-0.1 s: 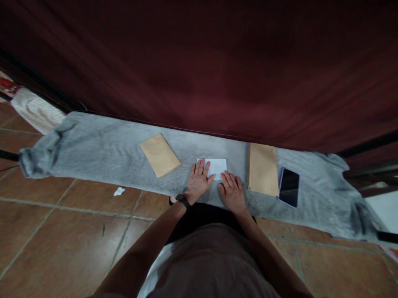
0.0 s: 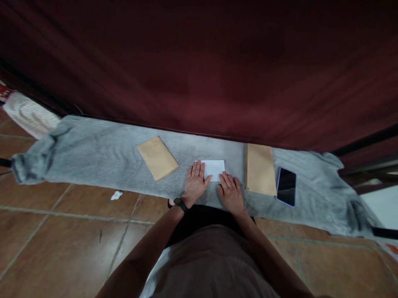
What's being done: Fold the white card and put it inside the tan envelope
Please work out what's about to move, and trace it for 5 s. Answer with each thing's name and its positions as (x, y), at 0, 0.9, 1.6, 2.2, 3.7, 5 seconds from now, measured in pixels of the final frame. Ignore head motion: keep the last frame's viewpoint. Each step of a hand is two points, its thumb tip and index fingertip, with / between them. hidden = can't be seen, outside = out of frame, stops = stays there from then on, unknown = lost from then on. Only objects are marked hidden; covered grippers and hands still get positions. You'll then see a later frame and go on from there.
left hand: (210, 177)/(204, 164) (207, 176)/(204, 164) (206, 183)/(204, 171) (208, 192)/(210, 177) (211, 187)/(208, 173) (207, 179)/(206, 167)
right hand: (219, 187)/(220, 176) (211, 174)/(213, 163) (217, 174)/(220, 164) (207, 189)/(207, 177) (213, 185)/(213, 173) (211, 177)/(211, 167)

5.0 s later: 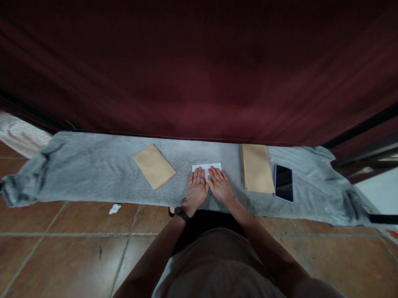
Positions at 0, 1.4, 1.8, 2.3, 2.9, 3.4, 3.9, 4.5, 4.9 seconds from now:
left hand: (205, 183)/(204, 171) (204, 179)/(201, 168) (207, 184)/(200, 171) (209, 195)/(205, 180) (209, 200)/(205, 183) (201, 201)/(198, 185) (216, 200)/(211, 186) (210, 200)/(204, 183) (209, 198)/(207, 184)
right hand: (208, 181)/(209, 171) (210, 176)/(210, 167) (211, 178)/(212, 167) (211, 178)/(213, 167) (208, 193)/(206, 182) (219, 194)/(219, 182) (219, 195)/(219, 182) (217, 193)/(217, 182) (212, 195)/(210, 184)

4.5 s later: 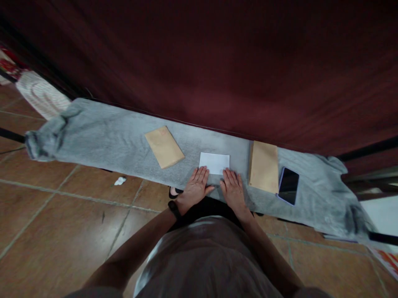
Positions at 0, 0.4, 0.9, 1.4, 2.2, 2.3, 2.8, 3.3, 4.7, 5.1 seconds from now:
white card: (215, 163) (215, 163) (215, 163) (214, 163) (216, 160) (215, 164) (216, 167) (217, 172) (215, 170) (215, 170)
left hand: (213, 188)/(210, 171) (213, 186)/(212, 172) (203, 176)/(203, 168) (205, 167)/(204, 164) (205, 166)/(202, 161) (207, 166)/(204, 160) (212, 170)/(211, 169) (211, 170)/(209, 169) (209, 168)/(215, 164) (215, 184)/(219, 173)
right hand: (221, 183)/(222, 172) (216, 184)/(216, 174) (221, 183)/(223, 172) (222, 182)/(223, 172) (229, 170)/(225, 166) (228, 169)/(223, 169) (227, 171)/(222, 173) (226, 174)/(225, 174) (214, 187)/(214, 175) (217, 187)/(216, 175)

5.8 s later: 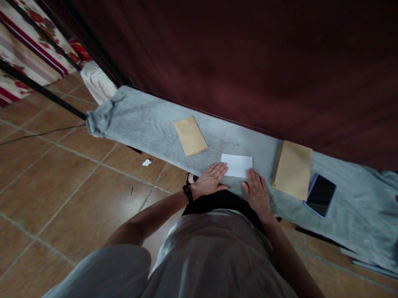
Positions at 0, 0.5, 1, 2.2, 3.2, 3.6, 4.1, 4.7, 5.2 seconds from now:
left hand: (227, 189)/(228, 170) (229, 186)/(231, 170) (236, 192)/(238, 174) (257, 180)/(257, 166) (245, 172)/(241, 158) (232, 168)/(225, 155) (244, 189)/(242, 171) (237, 188)/(237, 171) (231, 188)/(230, 171)
right hand: (243, 185)/(248, 172) (245, 184)/(249, 171) (239, 182)/(239, 171) (247, 183)/(248, 172) (246, 182)/(249, 171) (246, 182)/(249, 171) (249, 181)/(249, 170) (238, 179)/(238, 168) (247, 185)/(250, 173)

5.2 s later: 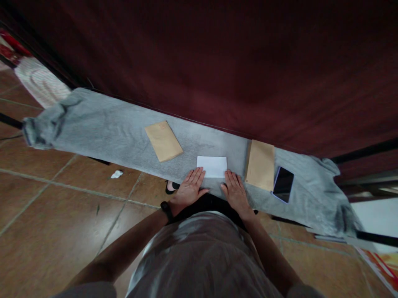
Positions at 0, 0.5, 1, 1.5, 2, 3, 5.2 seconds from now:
left hand: (208, 190)/(206, 173) (206, 190)/(209, 176) (223, 189)/(225, 176) (225, 176)/(227, 167) (225, 179)/(225, 167) (205, 183)/(200, 168) (208, 163)/(207, 159)
right hand: (222, 186)/(225, 173) (220, 187)/(221, 175) (224, 186)/(224, 175) (223, 186)/(224, 175) (223, 186)/(224, 177) (213, 187)/(214, 174) (215, 177)/(213, 167)

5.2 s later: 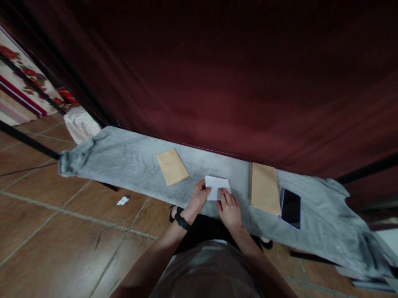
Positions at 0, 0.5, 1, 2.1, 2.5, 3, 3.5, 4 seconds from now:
tan envelope: (172, 166) (172, 166) (172, 166) (173, 167) (179, 169) (195, 184) (200, 187) (201, 192)
left hand: (213, 186)/(212, 182) (210, 188)/(203, 177) (186, 182)/(181, 171) (176, 184)/(174, 176) (181, 181)/(175, 177) (200, 202)/(196, 200) (206, 206)/(203, 203) (205, 211)/(207, 187)
right hand: (221, 201)/(218, 190) (225, 190)/(221, 191) (229, 195)/(230, 194) (218, 206)/(218, 195) (217, 202)/(217, 193) (213, 195)/(211, 194) (213, 197)/(211, 193) (220, 199)/(217, 194)

